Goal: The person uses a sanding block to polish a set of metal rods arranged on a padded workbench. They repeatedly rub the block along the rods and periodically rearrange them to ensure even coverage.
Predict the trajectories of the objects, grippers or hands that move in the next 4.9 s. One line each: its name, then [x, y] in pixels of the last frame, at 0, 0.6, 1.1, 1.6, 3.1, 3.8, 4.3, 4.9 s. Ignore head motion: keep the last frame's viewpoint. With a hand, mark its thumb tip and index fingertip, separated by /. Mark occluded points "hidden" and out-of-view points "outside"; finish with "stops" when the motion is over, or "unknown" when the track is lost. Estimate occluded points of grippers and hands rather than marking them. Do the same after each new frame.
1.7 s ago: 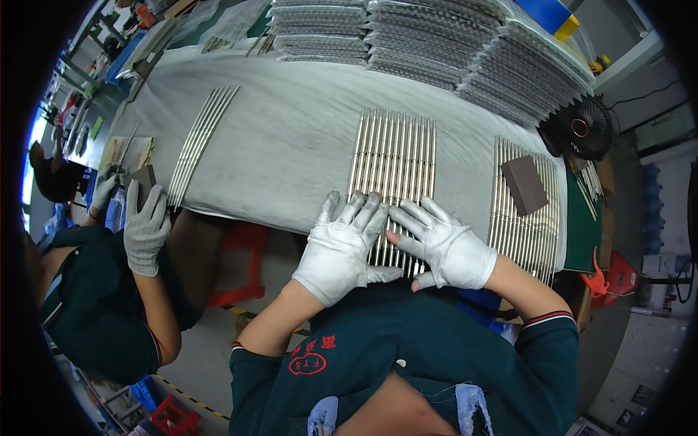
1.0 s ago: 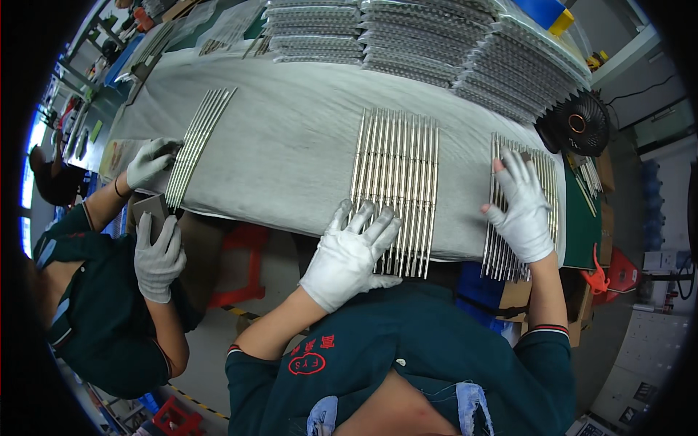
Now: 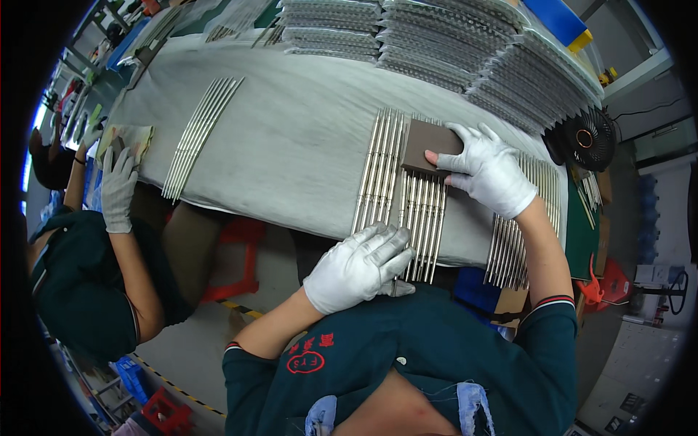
brown sanding block: [433, 148] [435, 151] [530, 185] stops
wide bunch of metal rods: [399, 194] [399, 194] [402, 193] [400, 192] [377, 193] [395, 195] [379, 190] [388, 193]
left hand: [407, 292]/[412, 249] [405, 292]/[409, 248] [392, 293]/[403, 241] [389, 289]/[396, 239] [368, 288]/[380, 243] [409, 291]/[436, 266] [382, 286]/[401, 246] [386, 286]/[406, 240]
right hand: [442, 178]/[421, 156] [453, 183]/[436, 156] [514, 213]/[527, 168] [400, 263]/[382, 211] [353, 133]/[347, 99] [384, 144]/[371, 114] [369, 116]/[363, 84] [420, 123]/[417, 90]

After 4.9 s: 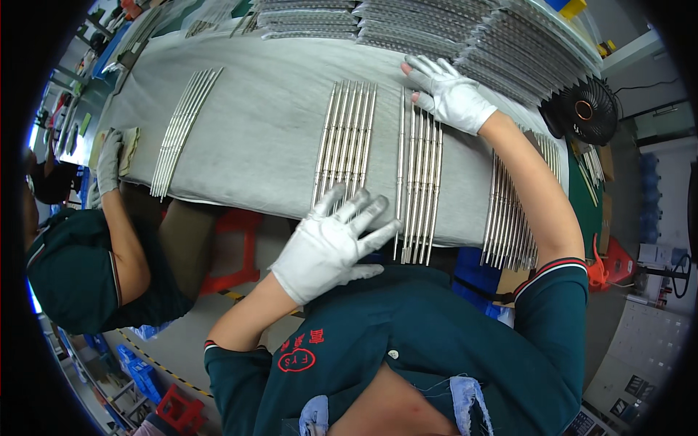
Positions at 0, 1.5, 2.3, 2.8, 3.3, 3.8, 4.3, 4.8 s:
wide bunch of metal rods: [375, 172] [389, 173] [388, 174] [398, 176] [399, 174] [386, 172] stops
left hand: [378, 270]/[395, 222] [333, 267]/[329, 205] [344, 267]/[337, 208] [355, 263]/[354, 204] [363, 266]/[361, 205] [331, 264]/[319, 192] [326, 267]/[317, 195] [344, 269]/[338, 195]
right hand: [407, 98]/[402, 65] [361, 151]/[345, 117] [363, 157]/[346, 123] [388, 165]/[368, 124] [402, 164]/[387, 119] [348, 160]/[334, 128] [356, 160]/[337, 131] [356, 157]/[335, 129]

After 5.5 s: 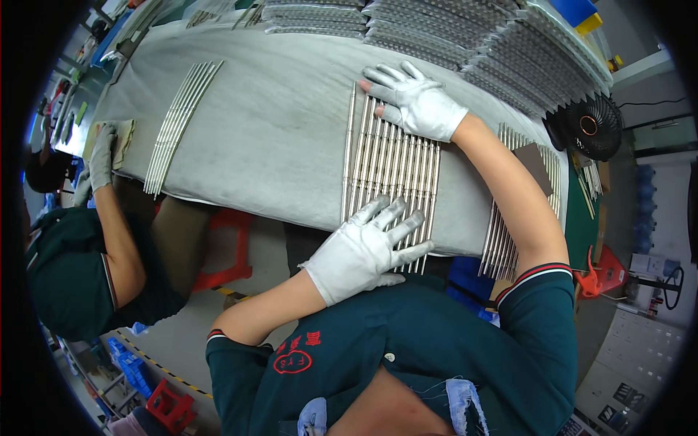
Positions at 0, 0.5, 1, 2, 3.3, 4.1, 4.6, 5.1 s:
brown sanding block: [531, 170] [531, 170] [531, 170] [522, 168] [530, 175] [530, 175] [524, 169] [551, 187]
wide bunch of metal rods: [392, 178] [389, 178] [382, 176] [432, 188] [416, 182] [433, 184] [454, 191] [448, 187]
left hand: [404, 279]/[430, 241] [400, 278]/[423, 239] [298, 227]/[283, 171] [382, 198]/[401, 165] [438, 206]/[452, 163] [477, 221]/[493, 179] [418, 245]/[426, 173] [230, 116]/[199, 85]
right hand: [374, 112]/[362, 83] [368, 109]/[359, 79] [331, 173]/[312, 137] [513, 185]/[531, 144] [409, 279]/[392, 271] [456, 322]/[444, 309] [517, 204]/[538, 169] [535, 213]/[553, 173]

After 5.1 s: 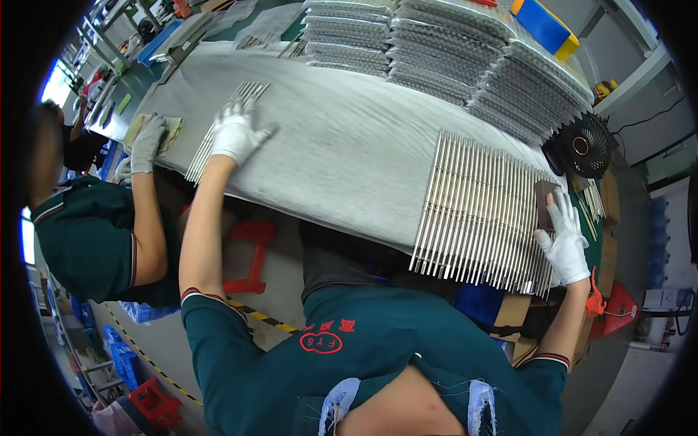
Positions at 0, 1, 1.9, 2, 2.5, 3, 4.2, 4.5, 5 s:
narrow bunch of metal rods: [222, 130] [304, 162] [335, 183] [336, 184] [346, 178] stops
left hand: [272, 131]/[248, 100] [327, 153]/[305, 133] [374, 278]/[378, 217] [374, 280]/[380, 223] [348, 261]/[365, 233] [355, 256]/[359, 230] [334, 253]/[349, 229] [328, 248]/[342, 222] [330, 246]/[345, 221]
right hand: [536, 232]/[551, 193] [408, 208]/[406, 190] [364, 140]/[352, 122] [362, 143]/[352, 123] [393, 233]/[384, 195] [383, 245]/[375, 199] [380, 241]/[365, 199] [367, 253]/[349, 199] [366, 259]/[343, 207]

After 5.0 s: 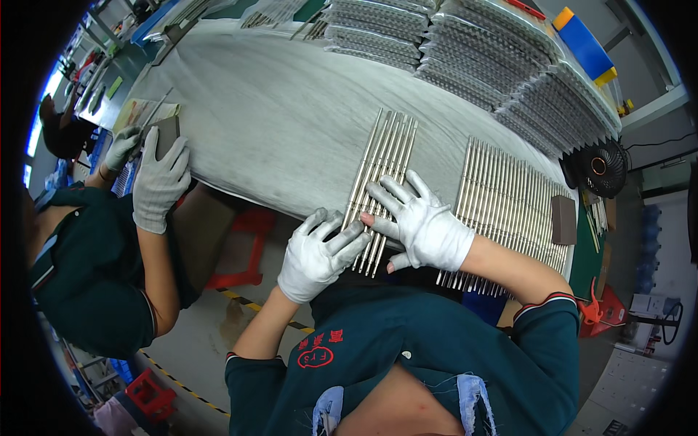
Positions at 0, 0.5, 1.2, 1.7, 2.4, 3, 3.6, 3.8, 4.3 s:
left hand: [349, 255]/[369, 231] [340, 243]/[355, 219] [335, 237]/[355, 215] [341, 262]/[332, 226] [378, 285]/[382, 237] [330, 257]/[349, 283] [305, 246]/[351, 268] [301, 246]/[348, 264] [305, 235]/[349, 252]

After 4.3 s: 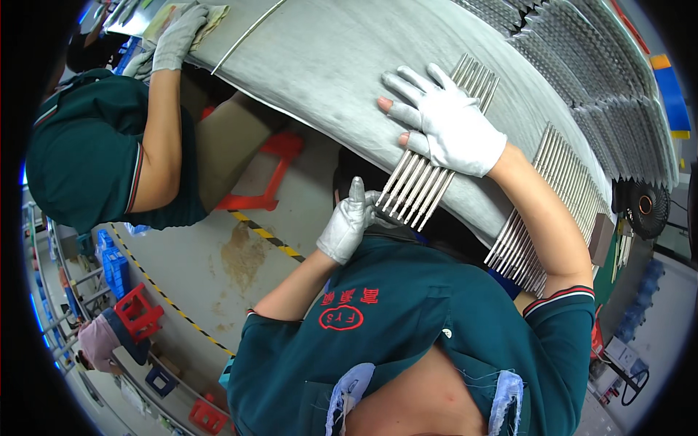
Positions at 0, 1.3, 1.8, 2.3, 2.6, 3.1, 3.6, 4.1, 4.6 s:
narrow bunch of metal rods: [437, 145] [435, 138] [435, 138] [433, 137] [425, 132] [448, 144] [431, 134] stops
left hand: [357, 172]/[394, 202] [331, 169]/[372, 190] [339, 170]/[371, 189] [346, 172]/[372, 188] [337, 165]/[364, 181] [310, 162]/[349, 168] [407, 236]/[418, 168] [416, 244]/[437, 192] [416, 242]/[443, 204]
right hand: [398, 139]/[382, 97] [511, 130]/[519, 86] [493, 219]/[499, 167] [411, 228]/[394, 159] [394, 224]/[373, 149] [434, 253]/[409, 176] [484, 44]/[476, 22] [451, 93]/[459, 49] [460, 100]/[469, 57]

